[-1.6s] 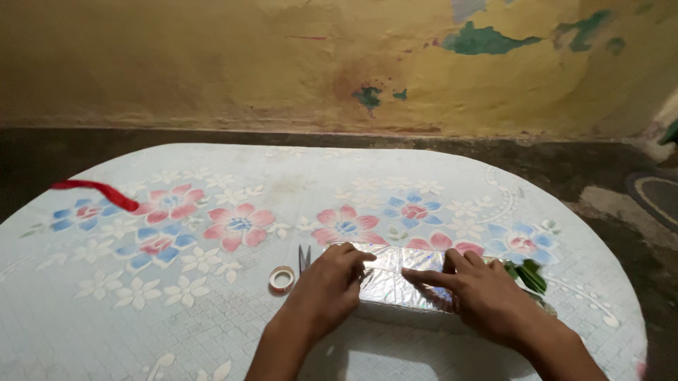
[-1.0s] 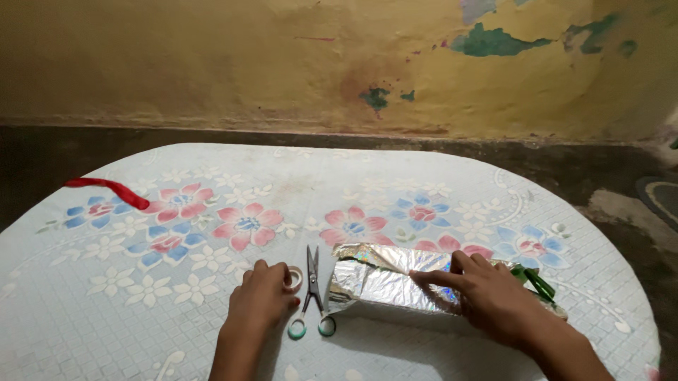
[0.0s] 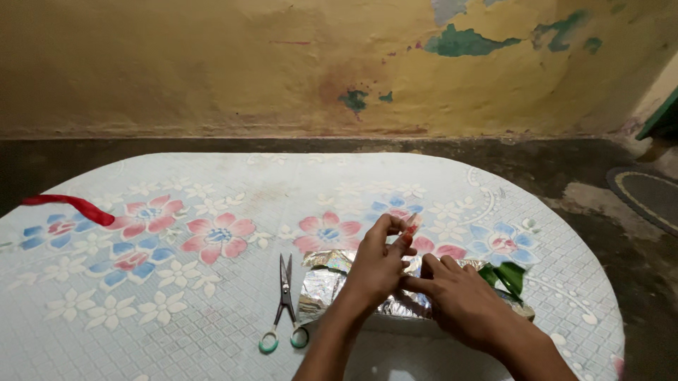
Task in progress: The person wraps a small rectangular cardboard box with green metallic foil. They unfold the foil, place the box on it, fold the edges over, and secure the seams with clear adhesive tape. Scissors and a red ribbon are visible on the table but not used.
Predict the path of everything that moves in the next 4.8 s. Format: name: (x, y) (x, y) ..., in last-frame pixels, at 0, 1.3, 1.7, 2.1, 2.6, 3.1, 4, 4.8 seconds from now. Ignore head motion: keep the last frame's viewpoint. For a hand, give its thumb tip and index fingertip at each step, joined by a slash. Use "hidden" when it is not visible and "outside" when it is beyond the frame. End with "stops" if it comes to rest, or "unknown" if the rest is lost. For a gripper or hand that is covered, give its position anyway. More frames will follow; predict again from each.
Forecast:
small roll of clear tape: (409, 225) (429, 279) (433, 281) (428, 280) (425, 276) (425, 278) (429, 284) (431, 273)
left hand: (413, 232)/(408, 235) (424, 281)/(422, 276) (427, 279)/(423, 278) (423, 275)/(420, 282) (410, 267)/(420, 278) (419, 271)/(418, 284) (425, 274)/(424, 284) (423, 268)/(419, 280)
right hand: (422, 302)/(393, 283) (437, 282)/(431, 285) (437, 283)/(434, 283) (433, 282)/(430, 282) (437, 280)/(434, 287) (432, 279)/(430, 286) (430, 281)/(433, 292) (441, 273)/(435, 274)

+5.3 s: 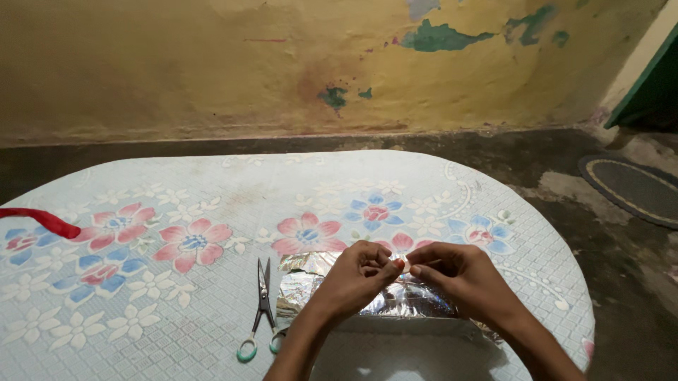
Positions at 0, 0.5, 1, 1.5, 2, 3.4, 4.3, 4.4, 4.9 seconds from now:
small roll of clear tape: (406, 265) (407, 268) (410, 272) (409, 270) (417, 274) (410, 269) (427, 255) (428, 255) (421, 273)
left hand: (402, 263)/(390, 276) (404, 265)/(389, 281) (405, 269)/(391, 281) (403, 265)/(391, 278) (406, 271)/(390, 281) (402, 267)/(391, 272) (399, 258)/(376, 275) (394, 251)/(376, 274) (391, 268)/(390, 262)
right hand: (414, 270)/(407, 261) (414, 273)/(409, 268) (415, 277)/(414, 275) (415, 271)/(414, 270) (408, 280)/(410, 277) (412, 267)/(411, 272) (430, 250)/(421, 259) (430, 251)/(421, 260) (424, 270)/(419, 274)

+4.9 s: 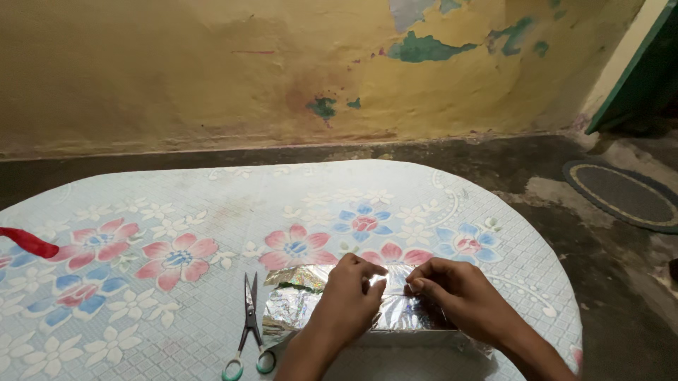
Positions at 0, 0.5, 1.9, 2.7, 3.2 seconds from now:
left hand: (384, 282)/(383, 275) (410, 325)/(391, 303) (408, 330)/(408, 309) stops
right hand: (417, 282)/(412, 287) (424, 284)/(422, 280) (430, 296)/(422, 283) (432, 294)/(428, 285) (431, 301)/(425, 291)

